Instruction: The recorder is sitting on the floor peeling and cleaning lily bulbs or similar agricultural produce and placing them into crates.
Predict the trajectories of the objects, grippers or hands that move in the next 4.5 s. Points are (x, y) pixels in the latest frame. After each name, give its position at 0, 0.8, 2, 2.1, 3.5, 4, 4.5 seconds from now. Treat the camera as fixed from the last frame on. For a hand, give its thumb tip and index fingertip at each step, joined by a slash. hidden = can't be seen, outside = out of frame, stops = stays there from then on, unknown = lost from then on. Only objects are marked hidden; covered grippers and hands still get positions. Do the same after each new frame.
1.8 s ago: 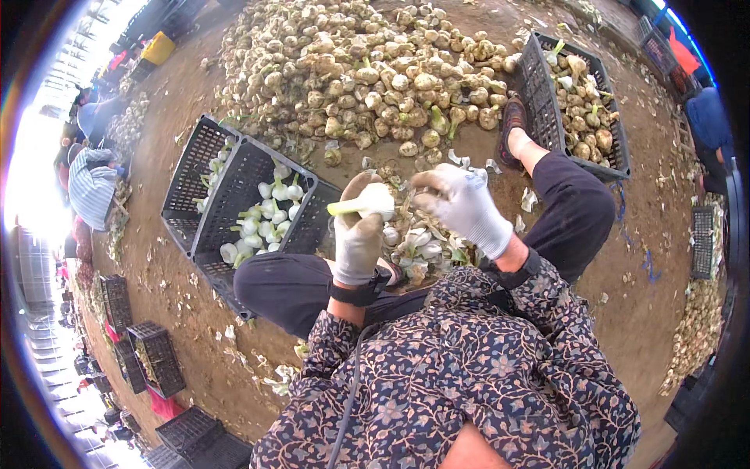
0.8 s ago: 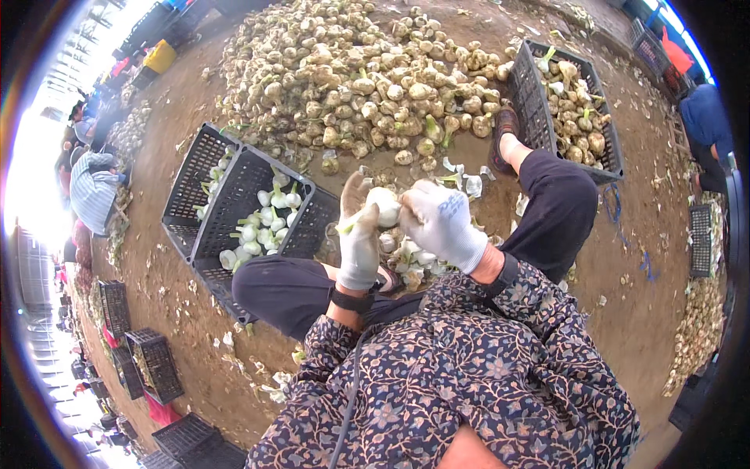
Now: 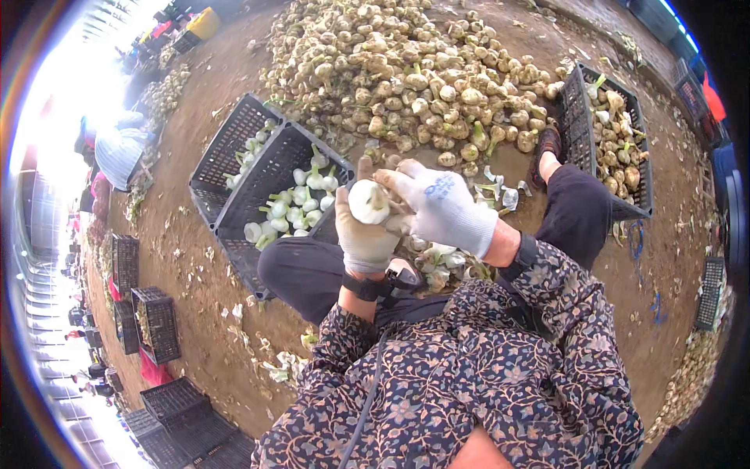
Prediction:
garlic bulb with stem: hidden hidden (424, 177) (426, 177) (432, 198) (432, 202) (423, 196)
left hand: (338, 187)/(369, 163) (382, 186)/(382, 181) (425, 177)/(430, 164) (429, 182)/(430, 165) (443, 208)/(432, 184) (441, 209)/(433, 178) (399, 176)/(438, 173)
right hand: (394, 214)/(388, 184) (434, 87)/(432, 85) (464, 180)/(448, 168) (461, 183)/(445, 172) (451, 191)/(443, 188) (449, 190)/(439, 185) (441, 193)/(433, 188)

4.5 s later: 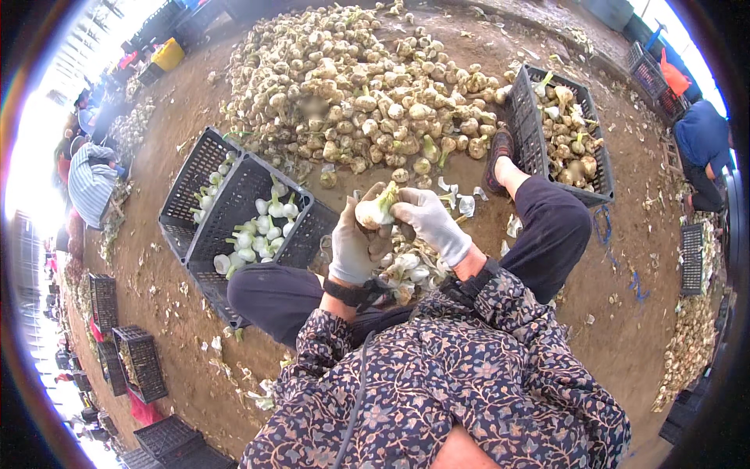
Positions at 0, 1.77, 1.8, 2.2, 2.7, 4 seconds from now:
garlic bulb with stem: (371, 213) (376, 205) (376, 204) (378, 213) (382, 202) (419, 204)
left hand: (347, 197)/(384, 190) (377, 216)/(352, 169) (376, 213)/(355, 170) (366, 199)/(377, 197) (377, 193)/(382, 189) (410, 203)/(415, 191)
right hand: (388, 208)/(382, 205) (403, 209)/(404, 192) (402, 210)/(403, 192) (391, 212)/(386, 199) (398, 203)/(398, 193) (428, 184)/(425, 184)

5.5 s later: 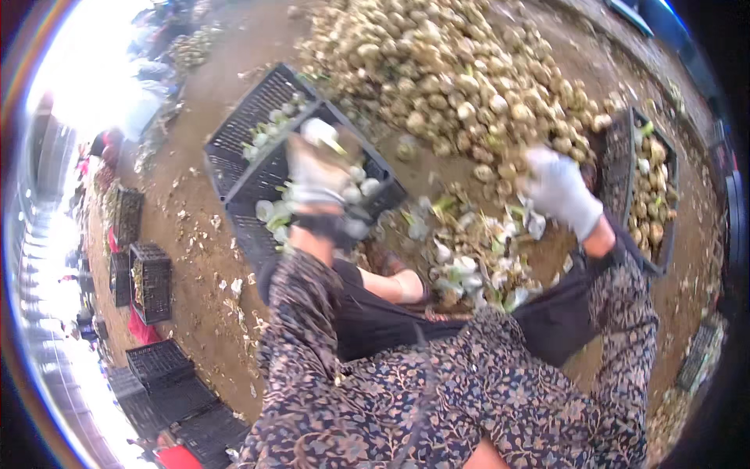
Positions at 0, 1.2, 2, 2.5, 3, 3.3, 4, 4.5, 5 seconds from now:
garlic bulb with short stem: hidden hidden (509, 215) (499, 215) (471, 204) (471, 214) (474, 204) (474, 201) (474, 210)
left hand: (295, 136)/(325, 130) (493, 205)/(487, 198) (512, 216)/(511, 206) (499, 228)/(489, 193) (483, 220)/(461, 185) (480, 232)/(472, 197) (460, 190)/(472, 181) (462, 190)/(475, 184) (456, 184)/(482, 194)
right hand: (515, 178)/(515, 154) (625, 153)/(622, 145) (581, 176)/(581, 153) (517, 219)/(505, 204) (502, 218)/(492, 199) (491, 211)/(484, 205) (500, 213)/(496, 211) (488, 204)/(486, 205) (511, 209)/(502, 210)

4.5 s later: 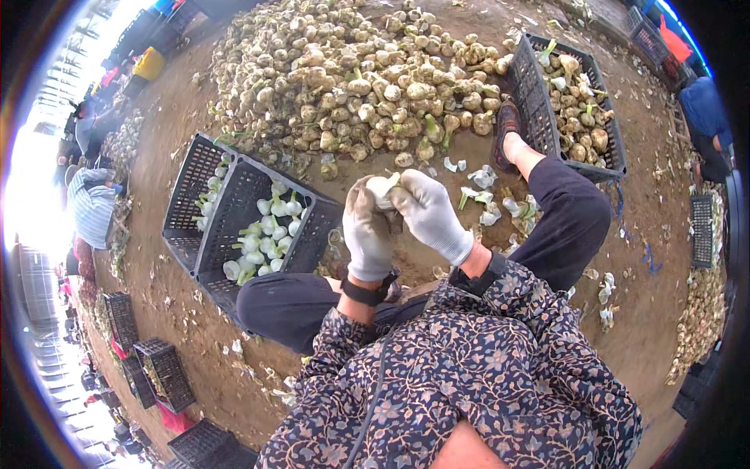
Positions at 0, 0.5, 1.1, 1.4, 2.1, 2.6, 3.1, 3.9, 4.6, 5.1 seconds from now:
garlic bulb with short stem: (381, 192) (381, 200) (382, 197) (382, 192) (398, 207) (399, 209) (382, 231) (383, 235) (383, 239) (375, 237)
left hand: (365, 188)/(378, 177) (355, 186)/(385, 183) (360, 176)/(382, 186) (371, 172)/(384, 183) (403, 212)/(400, 175) (403, 218)/(378, 164) (378, 208)/(386, 209) (390, 199)/(384, 180) (398, 216)/(393, 201) (385, 205)/(376, 195)
right hand: (393, 189)/(394, 190) (415, 184)/(407, 189) (412, 200)/(410, 187) (397, 188)/(398, 186) (411, 151)/(403, 155) (399, 182)/(397, 180) (421, 183)/(422, 173) (392, 185)/(389, 185) (397, 205)/(386, 199) (451, 193)/(443, 183)

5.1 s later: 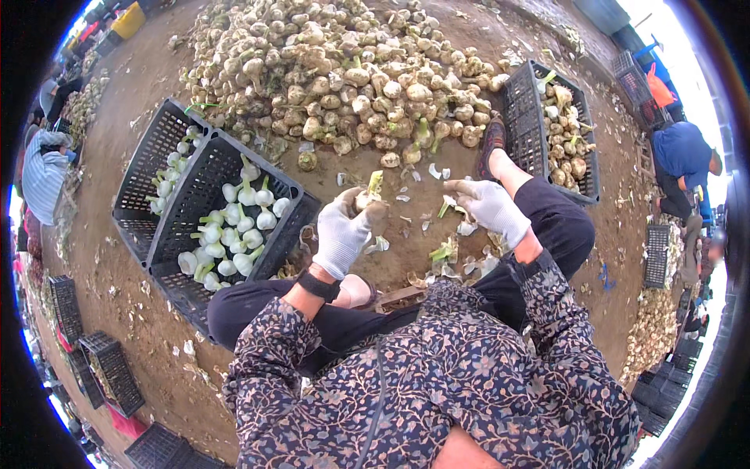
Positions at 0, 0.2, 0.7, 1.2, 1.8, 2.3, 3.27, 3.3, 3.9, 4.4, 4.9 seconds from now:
garlic bulb with short stem: (374, 241) (371, 240) (364, 237) (372, 227) (374, 239) (372, 241) (376, 240) (376, 241) (384, 253) (381, 230) (375, 212)
garlic bulb with pale green stem: (368, 202) (390, 205) (380, 206) (379, 194) (390, 209) (387, 211) (397, 209) (396, 210) (412, 186) (398, 195) (381, 159)
left hand: (389, 208)/(375, 194) (410, 220)/(381, 193) (372, 184)/(392, 202) (369, 187)/(386, 181) (380, 206)/(392, 194) (384, 209)/(385, 201) (386, 206)/(386, 199) (385, 206)/(385, 201) (392, 220)/(391, 215) (381, 196)/(385, 198) (369, 177)/(372, 173)
right hand: (452, 202)/(442, 191) (413, 202)/(404, 193) (406, 197)/(395, 196) (416, 196)/(406, 198) (412, 210)/(414, 193) (401, 216)/(408, 208) (399, 214)/(397, 198) (399, 215)/(398, 199) (427, 189)/(417, 169) (409, 204)/(405, 183) (395, 164)/(386, 144)

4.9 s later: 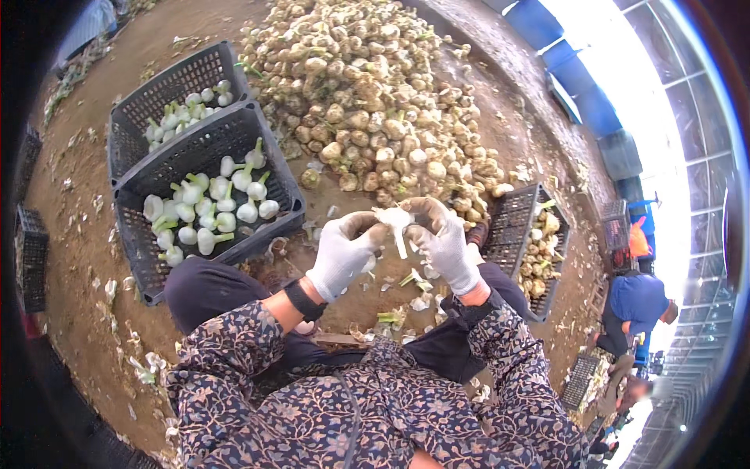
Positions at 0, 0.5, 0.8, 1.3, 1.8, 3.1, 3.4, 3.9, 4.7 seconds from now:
garlic bulb with short stem: (368, 261) (374, 245) (377, 274) (376, 256) (359, 252) (339, 258) (290, 220) hidden hidden
garlic bulb with pale green stem: (396, 219) (397, 215) (423, 192) (397, 227) (367, 214) (345, 224) (290, 187) hidden hidden
left hand: (379, 229)/(380, 226) (381, 217)/(383, 219) (389, 247)/(393, 239) (389, 211)/(390, 196) (348, 206)/(370, 208) (331, 215)/(341, 195) (269, 176)/(290, 172) (335, 203)/(325, 181) (373, 196)/(367, 193)
right hand: (406, 229)/(406, 208) (408, 223)/(408, 202) (447, 187)/(431, 178) (412, 201)/(400, 208) (421, 197)/(417, 200) (377, 238)/(372, 222) (402, 222)/(395, 211) (532, 206)/(546, 187) (526, 235)/(527, 232)

